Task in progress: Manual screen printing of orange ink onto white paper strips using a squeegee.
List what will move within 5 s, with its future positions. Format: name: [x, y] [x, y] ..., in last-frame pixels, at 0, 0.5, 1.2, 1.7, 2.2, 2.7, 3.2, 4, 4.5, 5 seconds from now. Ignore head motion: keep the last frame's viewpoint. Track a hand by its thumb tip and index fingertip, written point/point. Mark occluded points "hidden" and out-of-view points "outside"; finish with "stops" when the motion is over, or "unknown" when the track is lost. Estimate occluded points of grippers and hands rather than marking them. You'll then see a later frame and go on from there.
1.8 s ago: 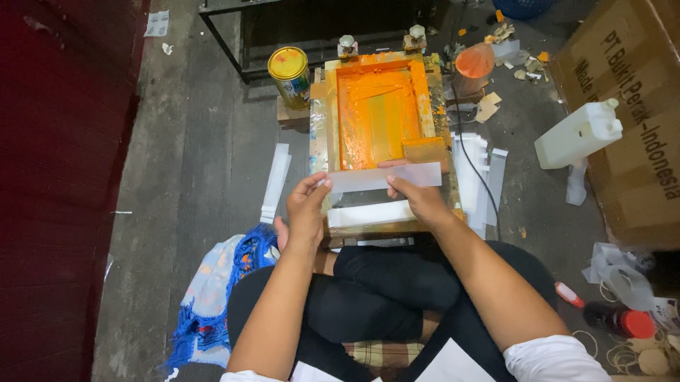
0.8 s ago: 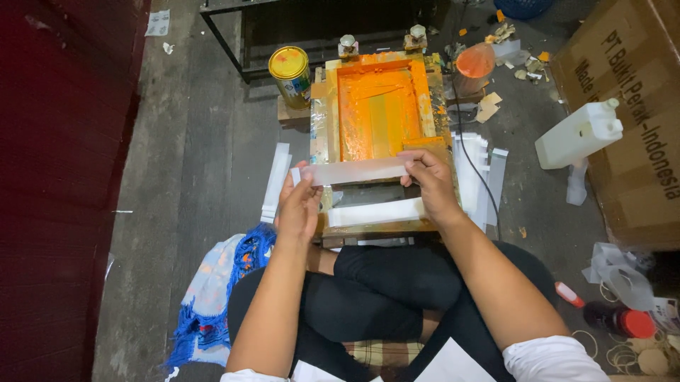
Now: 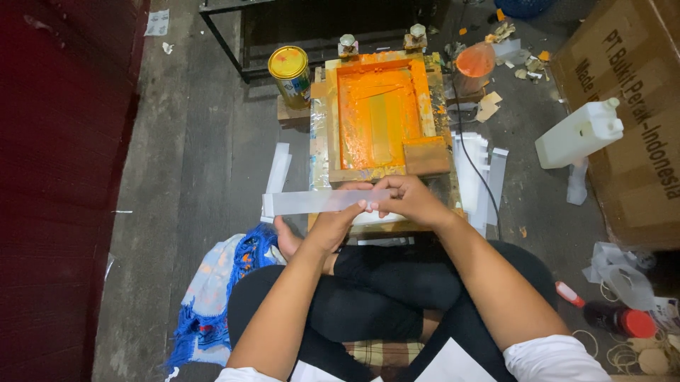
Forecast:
translucent white paper strip: [326, 201] [336, 196] [355, 185] [378, 173] [378, 167] [387, 178] [377, 189] [363, 210] [369, 176] [377, 151]
wooden printing screen with orange ink: [380, 116] [380, 116] [380, 116] [380, 116] [380, 116] [380, 116] [382, 116] [384, 105] [378, 76] [382, 74]
wooden squeegee: [426, 156] [426, 156] [426, 156] [426, 156] [426, 156] [426, 156] [427, 155] [436, 132] [444, 73] [449, 69]
left hand: [366, 201]/[369, 185] [356, 194]/[357, 181] [349, 190]/[347, 175] [343, 185]/[340, 172] [342, 184]/[339, 173] [372, 215]/[373, 196] [368, 212]/[368, 193] [352, 225]/[355, 207] [359, 195]/[356, 177] [382, 203]/[373, 185]
right hand: [376, 208]/[370, 196] [382, 196]/[377, 190] [408, 173]/[408, 174] [429, 159]/[427, 159] [396, 169]/[399, 167] [402, 163]/[403, 162] [409, 176]/[409, 146] [412, 157]/[421, 135] [411, 105]/[423, 71] [413, 107]/[425, 74]

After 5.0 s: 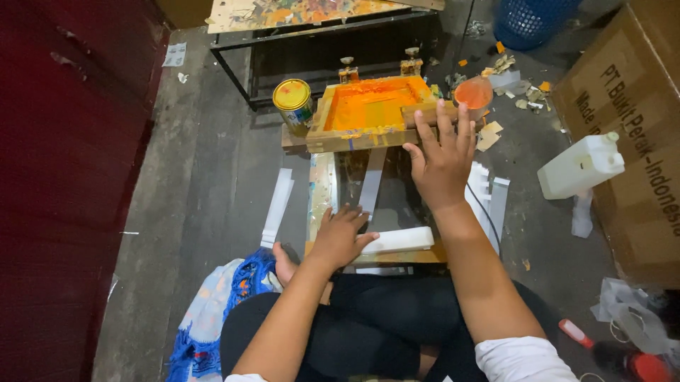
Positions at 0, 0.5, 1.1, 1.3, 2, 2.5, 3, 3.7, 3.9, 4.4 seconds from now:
wooden printing screen with orange ink: [374, 111] [372, 114] [373, 116] [373, 116] [374, 139] [373, 148] stops
wooden squeegee: [427, 115] [423, 118] [422, 123] [421, 122] [418, 174] [415, 177] [374, 152] [376, 186] [377, 166] [376, 166]
left hand: [375, 235]/[368, 216] [382, 234]/[369, 212] [381, 236]/[370, 212] [382, 237]/[371, 213] [360, 215]/[359, 211] [354, 223]/[341, 199] [348, 211]/[336, 189] [343, 222]/[335, 201] [343, 216]/[334, 198] [345, 214]/[334, 191]
right hand: [404, 143]/[415, 113] [402, 146]/[413, 116] [399, 152]/[411, 123] [399, 152]/[411, 123] [403, 197]/[402, 163] [408, 187]/[403, 169] [381, 162]/[370, 152] [384, 191]/[380, 189] [387, 172]/[376, 159] [383, 178]/[373, 162]

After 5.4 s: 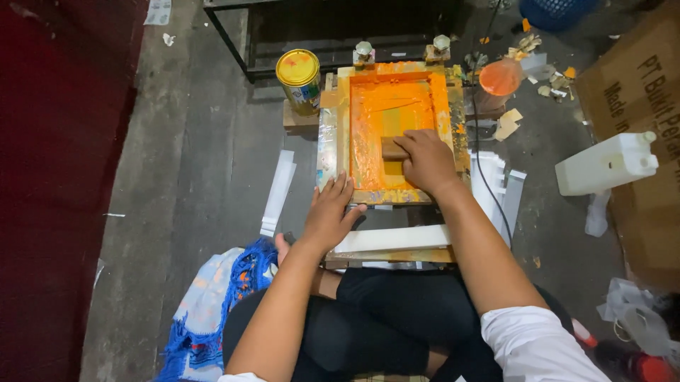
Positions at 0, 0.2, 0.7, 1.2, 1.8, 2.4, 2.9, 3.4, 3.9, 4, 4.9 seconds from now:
wooden squeegee: [404, 149] [406, 155] [407, 170] [403, 150] [408, 172] [407, 153] [410, 175] [401, 149] [402, 181] [402, 177] [398, 171]
right hand: [408, 159]/[397, 141] [409, 167]/[398, 149] [420, 177]/[405, 163] [408, 162]/[398, 144] [418, 179]/[403, 168] [411, 164]/[402, 147] [417, 181]/[404, 172] [406, 158]/[396, 140] [408, 188]/[396, 180] [409, 184]/[399, 179] [404, 180]/[393, 163]

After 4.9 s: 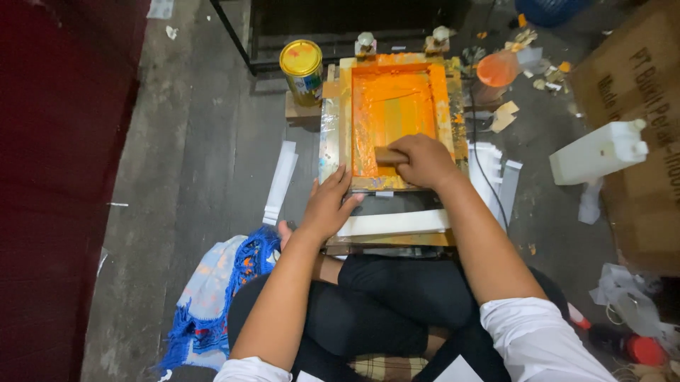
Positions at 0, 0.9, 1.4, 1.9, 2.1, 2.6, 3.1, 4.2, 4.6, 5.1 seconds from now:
wooden printing screen with orange ink: [395, 122] [395, 122] [395, 122] [395, 122] [395, 122] [395, 122] [395, 122] [398, 122] [406, 112] [409, 105]
wooden squeegee: [397, 156] [401, 139] [400, 167] [401, 140] [401, 142] [410, 160] [447, 157] [445, 167] [458, 138] [464, 124]
left hand: [364, 195]/[350, 171] [366, 191]/[351, 167] [363, 199]/[349, 175] [366, 194]/[351, 170] [367, 193]/[353, 168] [365, 196]/[354, 174] [363, 190]/[347, 167] [344, 200]/[338, 165] [343, 194]/[340, 172] [408, 228]/[396, 198]
right hand: [403, 164]/[393, 148] [402, 147]/[394, 133] [406, 172]/[393, 165] [406, 150]/[395, 135] [405, 150]/[395, 138] [418, 166]/[405, 158] [453, 170]/[439, 152] [427, 185]/[422, 157] [432, 163]/[443, 139] [436, 154]/[452, 126]

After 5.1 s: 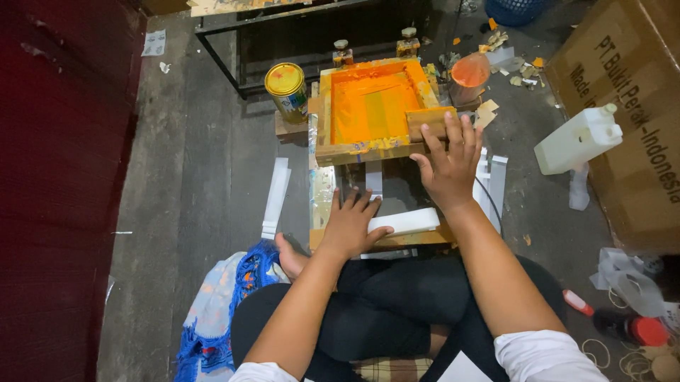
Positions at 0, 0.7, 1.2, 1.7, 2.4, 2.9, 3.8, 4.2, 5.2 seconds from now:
translucent white paper strip: [374, 175] [372, 178] [362, 203] [373, 197] [406, 191] [393, 180] [343, 178] [332, 197] [360, 175]
wooden printing screen with orange ink: [378, 109] [377, 110] [373, 120] [374, 128] stops
wooden squeegee: [431, 123] [430, 125] [421, 145] [420, 164] stops
left hand: [391, 228]/[379, 200] [382, 222]/[378, 212] [344, 209]/[338, 180] [330, 197]/[328, 192] [353, 197]/[348, 194] [343, 196]/[340, 190] [300, 181]/[297, 172] [356, 196]/[355, 178] [321, 183]/[315, 168]
right hand: [410, 154]/[422, 126] [409, 154]/[422, 126] [408, 174]/[415, 142] [408, 181]/[407, 161] [361, 197]/[355, 169] [381, 176]/[376, 169] [394, 169]/[387, 160] [380, 194]/[374, 179] [411, 163]/[411, 155]

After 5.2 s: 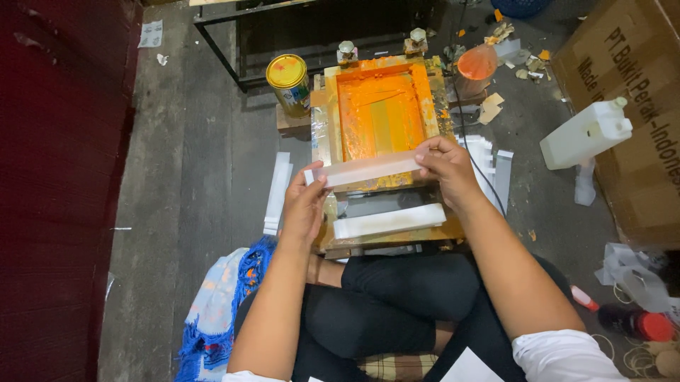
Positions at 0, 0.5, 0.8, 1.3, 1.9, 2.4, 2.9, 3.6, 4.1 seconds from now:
translucent white paper strip: [367, 169] [369, 162] [370, 159] [370, 157] [375, 157] [376, 158] [376, 157] [406, 172] [408, 177]
left hand: [327, 177]/[321, 162] [315, 174]/[309, 165] [314, 174]/[310, 167] [316, 177]/[310, 171] [312, 177]/[312, 162] [322, 178]/[312, 164] [322, 178]/[312, 163] [355, 195]/[351, 180] [358, 193]/[354, 184]
right hand: [417, 157]/[418, 149] [416, 153]/[421, 145] [422, 150]/[422, 142] [426, 153]/[426, 145] [422, 151]/[433, 142] [415, 152]/[417, 140] [415, 152]/[410, 149] [376, 186]/[375, 190] [376, 187]/[368, 175]

